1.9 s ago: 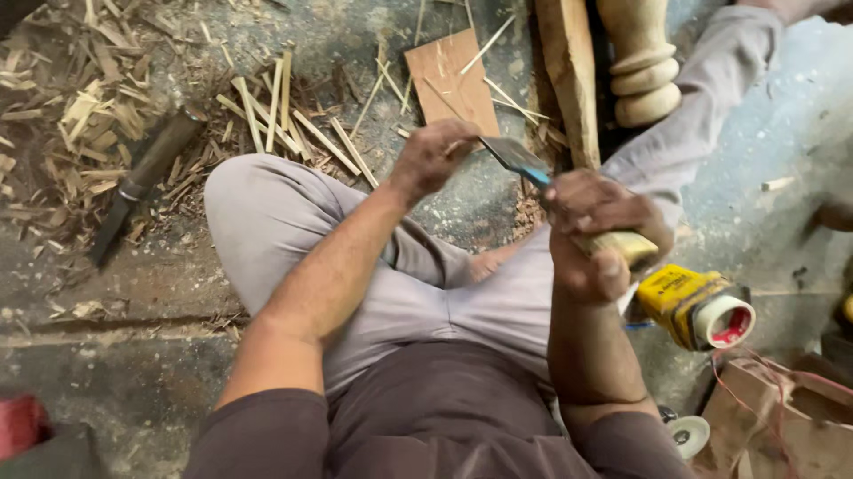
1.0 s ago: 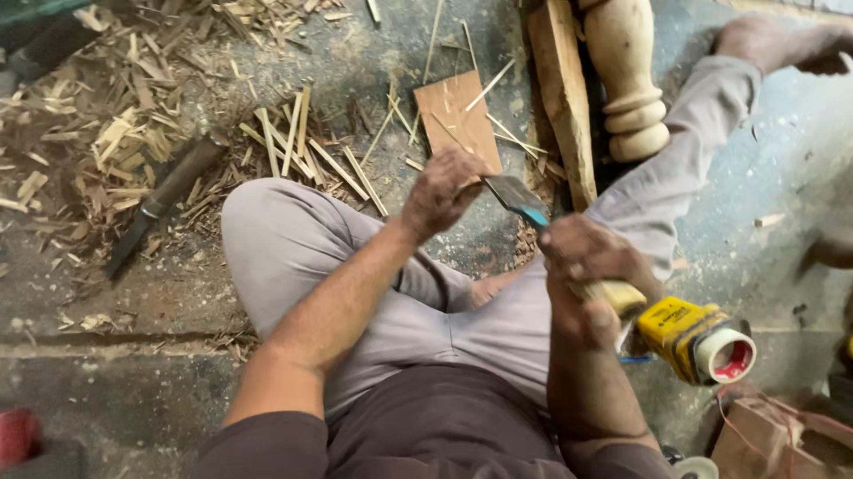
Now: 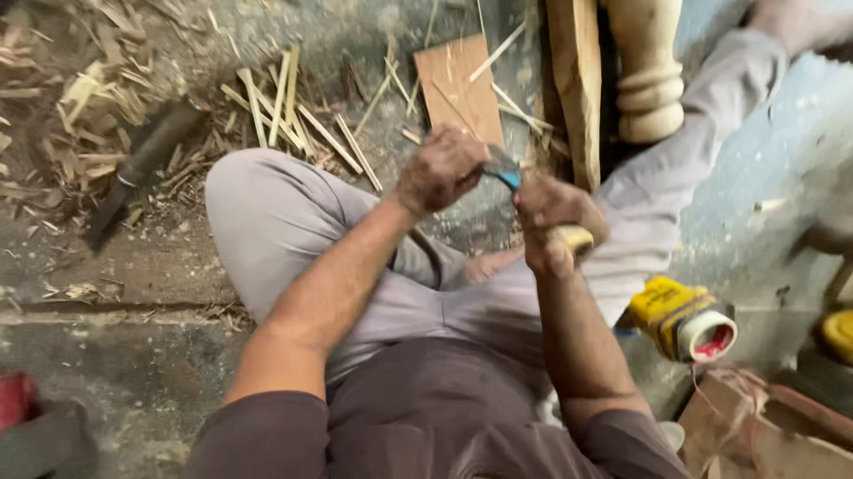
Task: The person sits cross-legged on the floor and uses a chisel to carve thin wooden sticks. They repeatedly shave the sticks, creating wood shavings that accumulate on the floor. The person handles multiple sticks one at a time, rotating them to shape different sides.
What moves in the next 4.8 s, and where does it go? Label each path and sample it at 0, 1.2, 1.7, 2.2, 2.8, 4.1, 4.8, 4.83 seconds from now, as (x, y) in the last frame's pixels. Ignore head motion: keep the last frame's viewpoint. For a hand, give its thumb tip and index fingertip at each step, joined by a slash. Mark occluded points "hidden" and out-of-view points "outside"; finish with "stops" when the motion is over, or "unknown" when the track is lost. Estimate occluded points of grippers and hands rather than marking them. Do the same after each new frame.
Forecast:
chisel with blue neck and wooden handle: (521, 189) (534, 149) (578, 81) (531, 105) (609, 169) (573, 189) (565, 205) (567, 204)
short wooden piece: hidden hidden (402, 87) (424, 90) (473, 125) (471, 142) (479, 143) (479, 144)
left hand: (479, 166)/(480, 155) outside (409, 77)/(394, 47) (416, 92)/(424, 80) (477, 126)/(480, 114) (492, 143)/(484, 141) (496, 138)/(492, 141) (497, 138)/(493, 141)
right hand: (548, 242)/(536, 218) (572, 169)/(555, 155) (579, 57)/(570, 61) (547, 46)/(537, 55) (735, 213)/(694, 182) (664, 243)/(639, 209) (628, 265)/(616, 230) (626, 269)/(614, 233)

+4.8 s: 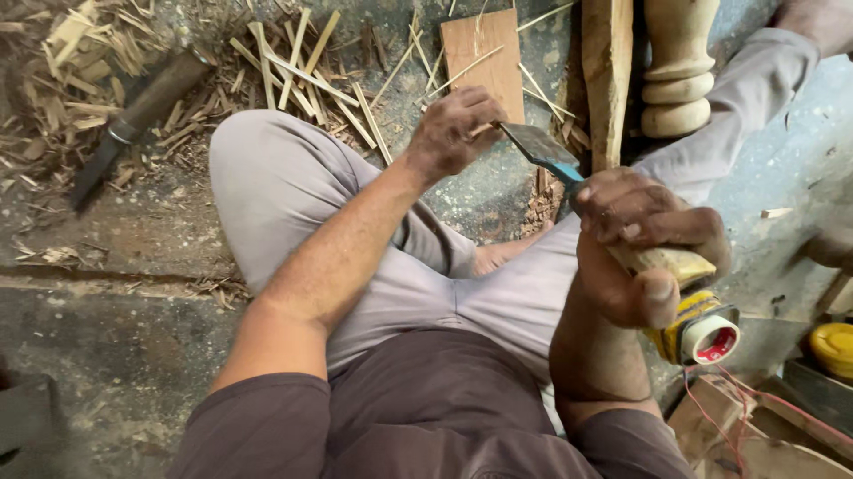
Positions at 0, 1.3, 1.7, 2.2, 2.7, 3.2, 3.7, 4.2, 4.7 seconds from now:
chisel with blue neck and wooden handle: (584, 190) (583, 168) (538, 129) (546, 115) (547, 146) (511, 165) (545, 149) (552, 135) (552, 138)
short wooden piece: (481, 129) (493, 137) (487, 133) (458, 103) (291, 8) hidden hidden hidden hidden
left hand: (501, 124)/(496, 127) (511, 139)/(509, 126) (507, 141)/(506, 124) (456, 76)/(463, 67) (314, 13)/(313, 6) (414, 76)/(402, 40) outside (300, 38)/(285, 7) (298, 69)/(300, 33)
right hand: (651, 265)/(634, 225) (657, 236)/(633, 202) (585, 170)/(565, 155) (618, 121)/(594, 109) (598, 171)/(578, 148) (494, 191)/(501, 167) (573, 165)/(543, 147) (620, 159)/(587, 126) (612, 163)/(580, 133)

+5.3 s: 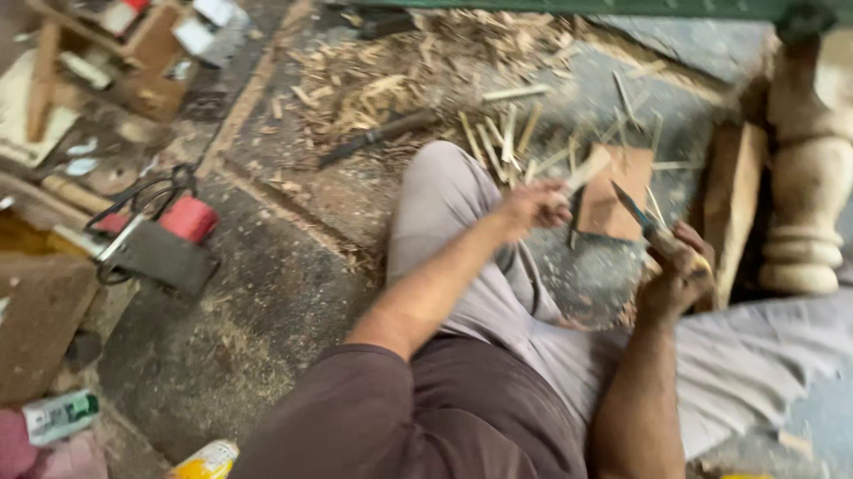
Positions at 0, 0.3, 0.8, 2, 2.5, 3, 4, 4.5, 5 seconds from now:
chisel with blue neck and wooden handle: (656, 234) (653, 231) (688, 225) (702, 318) (708, 334) (723, 355) (690, 353) (678, 347) (699, 347)
pale flat wooden stick: (584, 173) (582, 215) (592, 226) (600, 268) (582, 275) (569, 278) (589, 287) (592, 269) (600, 264)
left hand: (560, 192)/(570, 178) (596, 230)/(603, 212) (579, 232)/(587, 228) (597, 284)/(584, 269) (586, 269)/(591, 264) (562, 251)/(574, 261) (583, 267)/(589, 266) (591, 294)/(605, 281) (592, 287)/(597, 278)
right hand: (690, 250)/(680, 233) (693, 254)/(680, 229) (785, 250)/(745, 235) (791, 394)/(743, 361) (800, 412)/(757, 377) (834, 467)/(778, 414) (780, 465)/(728, 420) (763, 447)/(713, 415) (796, 445)/(748, 402)

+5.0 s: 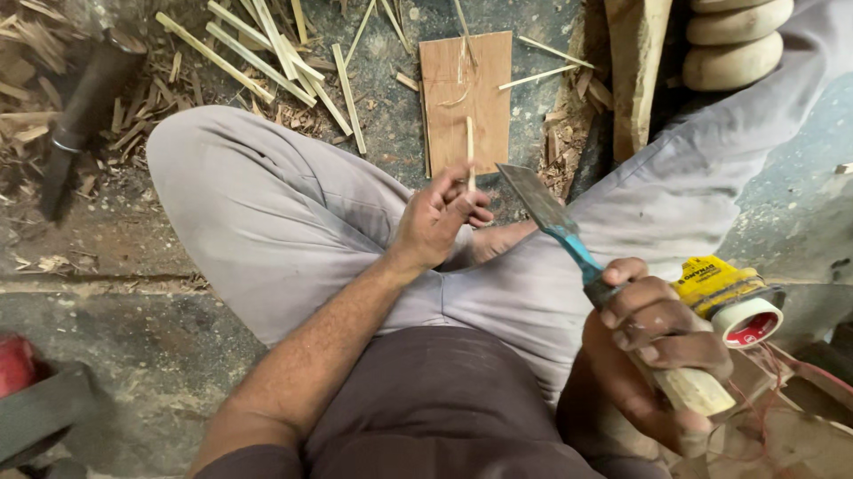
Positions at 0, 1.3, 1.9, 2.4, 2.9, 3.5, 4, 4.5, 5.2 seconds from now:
chisel with blue neck and wooden handle: (597, 283) (512, 179) (536, 202) (513, 175) (531, 205) (516, 188) (551, 174) (505, 208) (564, 141)
pale flat wooden stick: (471, 153) (484, 162) (479, 152) (483, 167) (478, 156) (475, 161) (470, 154) (466, 148) (465, 158)
left hand: (470, 197)/(476, 166) (487, 191)/(482, 196) (487, 196)/(485, 196) (481, 192)/(478, 196) (482, 196)/(478, 194) (480, 202)/(482, 198) (477, 188)/(483, 194) (471, 194)/(476, 201) (471, 201)/(475, 180)
right hand: (703, 416)/(654, 351) (540, 266)/(530, 235) (584, 310)/(565, 269) (538, 228)/(529, 204) (574, 309)/(554, 268) (557, 285)/(539, 244) (639, 232)/(602, 197) (546, 310)/(523, 261) (685, 164)/(631, 142)

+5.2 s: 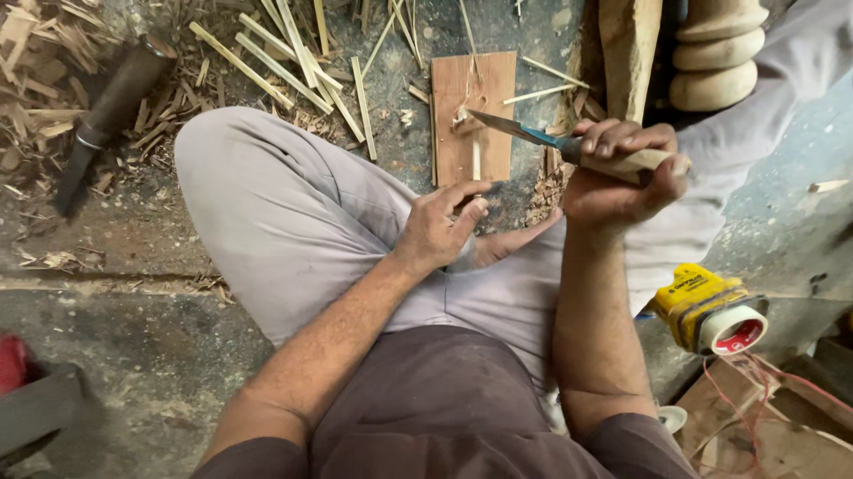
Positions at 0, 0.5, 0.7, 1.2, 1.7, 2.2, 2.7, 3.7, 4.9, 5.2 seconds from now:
chisel with blue neck and wooden handle: (570, 148) (547, 233) (539, 231) (520, 177) (580, 216) (542, 213) (549, 160) (513, 191) (586, 151) (548, 242)
pale flat wooden stick: (476, 165) (479, 165) (479, 159) (482, 179) (486, 165) (490, 170) (491, 174) (490, 183) (485, 167) (481, 164)
left hand: (481, 205)/(484, 186) (489, 202)/(477, 208) (488, 200)/(479, 207) (489, 204)/(477, 212) (491, 205)/(481, 207) (497, 208)/(495, 208) (500, 208)/(493, 207) (494, 205)/(486, 206) (495, 200)/(485, 206) (487, 200)/(486, 207)
right hand: (682, 169)/(632, 149) (609, 329)/(582, 290) (590, 338)/(561, 290) (570, 230)/(540, 208) (638, 315)/(613, 278) (575, 302)/(554, 266) (621, 219)/(586, 191) (539, 272)/(530, 229) (690, 180)/(642, 165) (605, 329)/(579, 292)

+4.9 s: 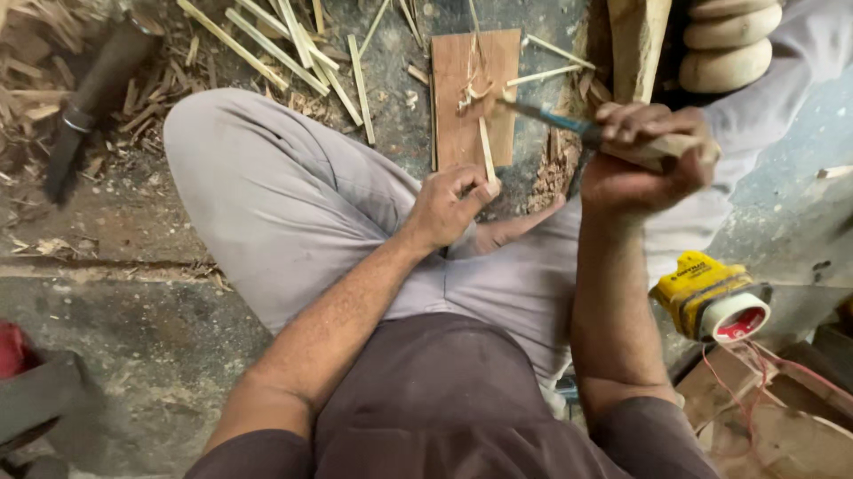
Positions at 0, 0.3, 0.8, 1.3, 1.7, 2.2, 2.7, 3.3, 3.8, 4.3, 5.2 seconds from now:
chisel with blue neck and wooden handle: (592, 133) (551, 227) (534, 205) (520, 181) (568, 158) (517, 169) (602, 164) (579, 255) (544, 203) (593, 145) (559, 259)
left hand: (497, 184)/(486, 191) (489, 185)/(488, 192) (476, 184)/(478, 193) (488, 189)/(492, 188) (490, 187)/(493, 185) (485, 187)/(482, 189) (500, 194)/(507, 176) (490, 185)/(488, 189) (497, 187)/(488, 196) (503, 192)/(510, 176) (493, 192)/(488, 205)
right hand: (700, 162)/(650, 147) (608, 316)/(582, 278) (594, 312)/(556, 260) (554, 268)/(530, 235) (659, 253)/(616, 207) (529, 250)/(517, 221) (709, 202)/(663, 174) (644, 380)/(606, 322) (577, 294)/(561, 254) (711, 172)/(656, 145) (612, 372)/(580, 309)

